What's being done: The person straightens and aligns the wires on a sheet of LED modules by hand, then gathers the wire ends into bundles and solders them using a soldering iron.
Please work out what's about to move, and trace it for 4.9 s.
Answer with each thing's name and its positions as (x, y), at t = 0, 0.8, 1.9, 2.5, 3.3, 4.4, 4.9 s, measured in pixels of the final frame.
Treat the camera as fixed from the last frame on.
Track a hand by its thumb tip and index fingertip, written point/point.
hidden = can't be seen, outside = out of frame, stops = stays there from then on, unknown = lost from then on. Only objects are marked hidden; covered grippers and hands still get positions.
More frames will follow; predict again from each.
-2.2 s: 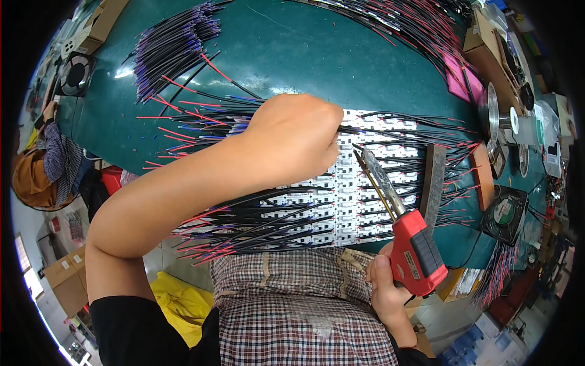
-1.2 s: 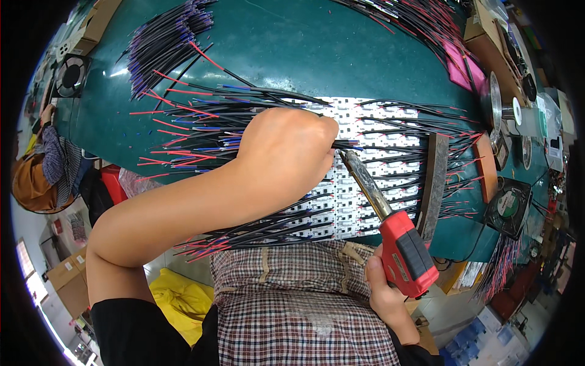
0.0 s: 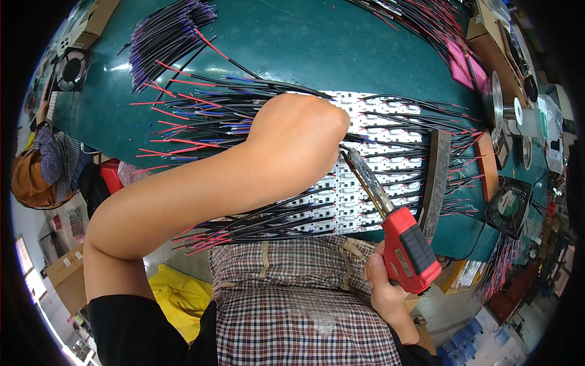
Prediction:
red soldering gun: (402, 229) (415, 235) (397, 238) (399, 242) (397, 242) (397, 241) (409, 242)
bunch of black wires with blue tips: (351, 137) (348, 117) (347, 153) (349, 149) (352, 151) (357, 153) (348, 143)
left hand: (328, 142)/(318, 135) (336, 131)/(327, 123) (326, 160)/(318, 151) (328, 155)/(319, 146) (330, 156)/(319, 147) (330, 158)/(321, 151) (332, 153)/(325, 143)
right hand: (368, 255)/(374, 250) (376, 260)/(387, 245) (361, 265)/(368, 256) (363, 268)/(371, 257) (363, 268)/(370, 257) (360, 266)/(368, 257) (372, 264)/(382, 249)

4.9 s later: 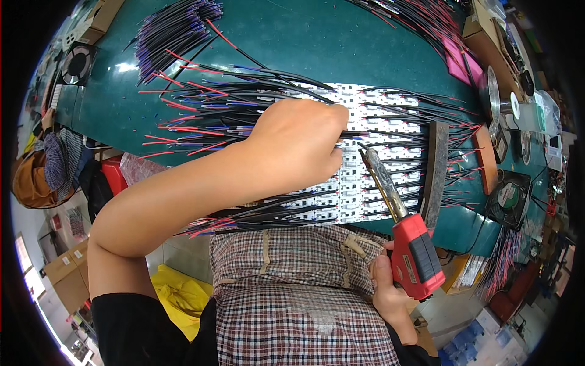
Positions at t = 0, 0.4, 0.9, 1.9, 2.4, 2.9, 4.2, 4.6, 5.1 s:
red soldering gun: (411, 236) (418, 240) (415, 243) (393, 239) (398, 244) (394, 243) (415, 245) (419, 251) (399, 249)
bunch of black wires with blue tips: (347, 135) (351, 90) (339, 190) (344, 154) (347, 154) (345, 152) (344, 135) (338, 159) (342, 165)
left hand: (332, 145)/(324, 135) (336, 99)/(328, 94) (326, 193)/(321, 189) (331, 160)/(320, 161) (332, 160)/(321, 160) (328, 158)/(323, 154) (334, 149)/(326, 142) (337, 165)/(329, 158) (332, 174)/(322, 170)
right hand: (374, 259)/(383, 244) (382, 260)/(393, 246) (377, 264)/(389, 247) (359, 266)/(368, 253) (363, 269)/(371, 258) (359, 269)/(367, 259) (379, 267)/(391, 251) (384, 273)/(394, 256) (362, 276)/(369, 264)

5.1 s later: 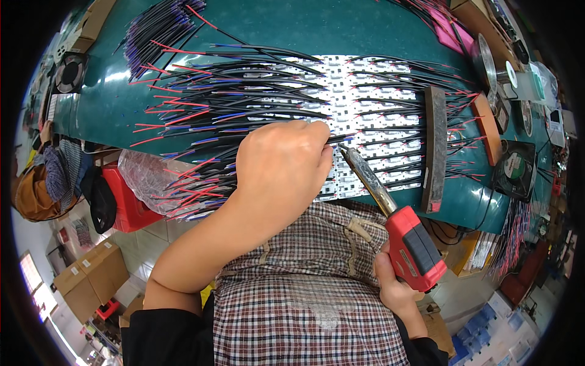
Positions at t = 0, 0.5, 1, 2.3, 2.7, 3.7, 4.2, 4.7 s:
red soldering gun: (406, 228) (401, 227) (406, 230) (423, 236) (423, 244) (401, 234) stops
bunch of black wires with blue tips: (335, 139) (340, 141) (339, 135) (333, 127) (337, 156) (340, 159) (337, 145) (348, 157)
left hand: (326, 149)/(315, 146) (326, 150)/(314, 152) (322, 144)/(312, 144) (332, 138)/(318, 134) (332, 159)/(326, 156) (328, 161)/(321, 161) (326, 156)/(319, 155) (328, 160)/(322, 161)
right hand: (369, 259)/(375, 246) (368, 257)/(375, 242) (370, 261)/(378, 247) (388, 258)/(393, 250) (389, 266)/(394, 255) (370, 264)/(377, 253) stops

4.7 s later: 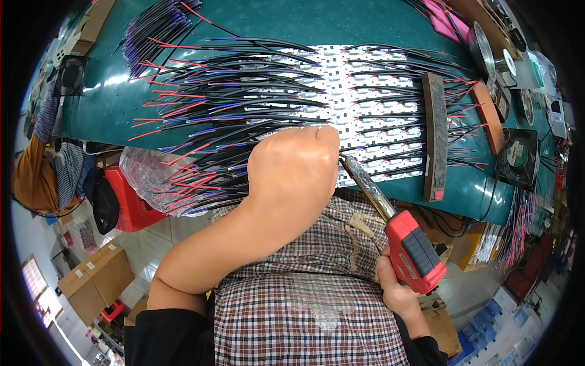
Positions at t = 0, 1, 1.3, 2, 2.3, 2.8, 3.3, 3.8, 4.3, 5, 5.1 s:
red soldering gun: (405, 231) (427, 235) (421, 243) (404, 237) (401, 237) (405, 241) (402, 237) (406, 242) (402, 241) (412, 244) (425, 243)
bunch of black wires with blue tips: (345, 150) (342, 132) (338, 164) hidden hidden hidden hidden hidden hidden hidden hidden
left hand: (325, 154)/(319, 155) (332, 130)/(328, 128) (329, 165)/(326, 165) (326, 166)/(320, 170) (325, 169)/(320, 171) (325, 161)/(321, 162) (329, 162)/(322, 165) (328, 163)/(323, 166) (327, 162)/(320, 164) (326, 166)/(324, 169) (327, 166)/(324, 169)
right hand: (373, 262)/(380, 250) (391, 259)/(394, 256) (388, 268)/(392, 256) (374, 267)/(379, 256) (374, 267)/(380, 255) (375, 270)/(382, 257) (376, 264)/(384, 250) (374, 268)/(382, 254) (372, 270)/(380, 256) (378, 269)/(384, 258) (387, 266)/(393, 254)

